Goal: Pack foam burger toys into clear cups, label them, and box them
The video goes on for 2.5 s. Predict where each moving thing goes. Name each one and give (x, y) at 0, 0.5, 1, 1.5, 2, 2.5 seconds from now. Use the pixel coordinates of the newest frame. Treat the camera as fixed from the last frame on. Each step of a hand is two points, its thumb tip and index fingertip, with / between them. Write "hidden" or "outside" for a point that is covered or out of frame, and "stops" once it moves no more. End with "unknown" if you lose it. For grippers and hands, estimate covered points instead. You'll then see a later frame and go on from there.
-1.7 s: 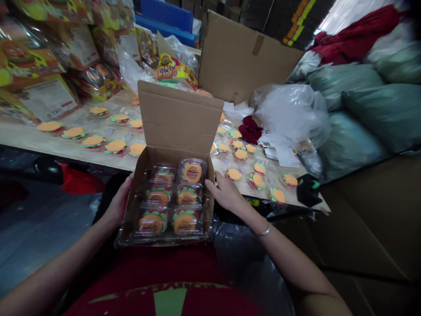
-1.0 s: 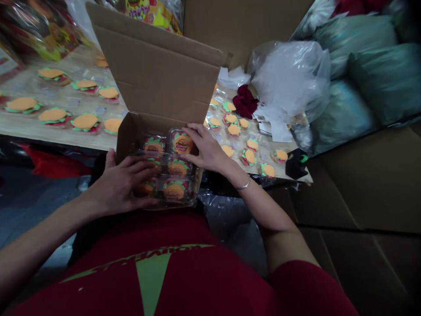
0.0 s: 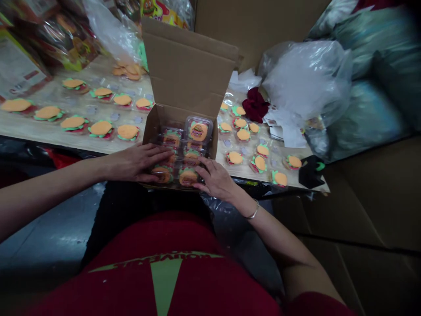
left hand: (159, 177)/(171, 155) (154, 169)/(168, 150) (151, 172)/(169, 155) (162, 179)/(171, 154) (164, 175)/(171, 155) (173, 176)/(172, 158)
right hand: (193, 187)/(194, 169) (195, 186)/(192, 164) (195, 187)/(192, 164) (201, 188)/(196, 165) (203, 185)/(202, 173) (200, 136)/(198, 126)

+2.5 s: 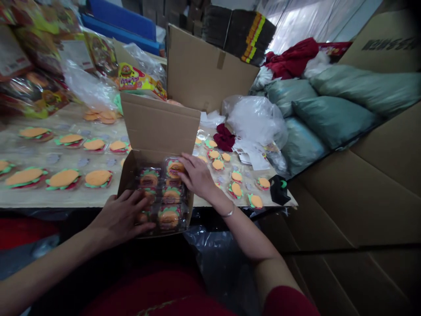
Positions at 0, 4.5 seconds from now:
left hand: (153, 221)/(151, 201) (193, 199)/(188, 200)
right hand: (179, 177)/(176, 167) (226, 194)/(226, 189)

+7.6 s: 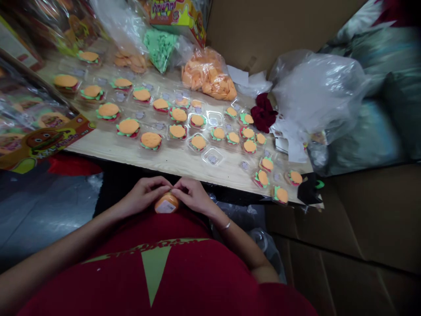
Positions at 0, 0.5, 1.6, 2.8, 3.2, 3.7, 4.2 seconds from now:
foam burger in clear cup: (166, 203) (174, 209) (175, 216) (173, 223) (179, 211) (180, 222) (181, 218)
left hand: (170, 192)/(170, 193) (175, 199)/(175, 198) (180, 204)/(175, 207) (180, 211)/(172, 217) (179, 196)/(175, 197) (178, 208)/(174, 214) (180, 205)/(178, 210)
right hand: (173, 195)/(174, 197) (182, 198)/(180, 199) (177, 205)/(179, 207) (181, 209)/(181, 212) (191, 199)/(192, 203) (183, 209)/(183, 213) (191, 207)/(188, 210)

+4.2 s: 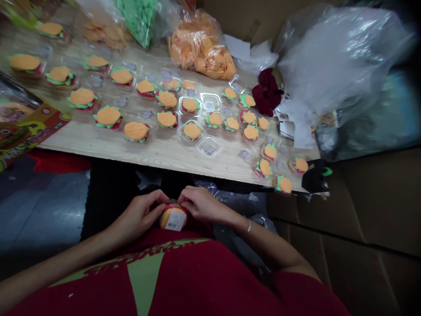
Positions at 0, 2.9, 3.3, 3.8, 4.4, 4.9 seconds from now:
foam burger in clear cup: (173, 218) hidden (200, 208) (198, 209) (196, 211) (190, 213)
right hand: (185, 204)/(182, 207) (294, 180)/(290, 185) (211, 198)/(213, 201) (211, 198)/(211, 200) (204, 200)/(203, 202) (201, 204)/(199, 203)

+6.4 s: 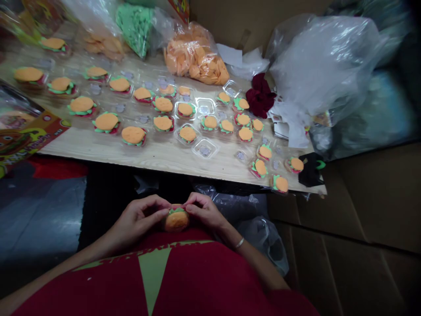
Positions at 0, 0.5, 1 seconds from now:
right hand: (186, 207)/(187, 208) (169, 216)/(173, 216) (168, 211)/(171, 213)

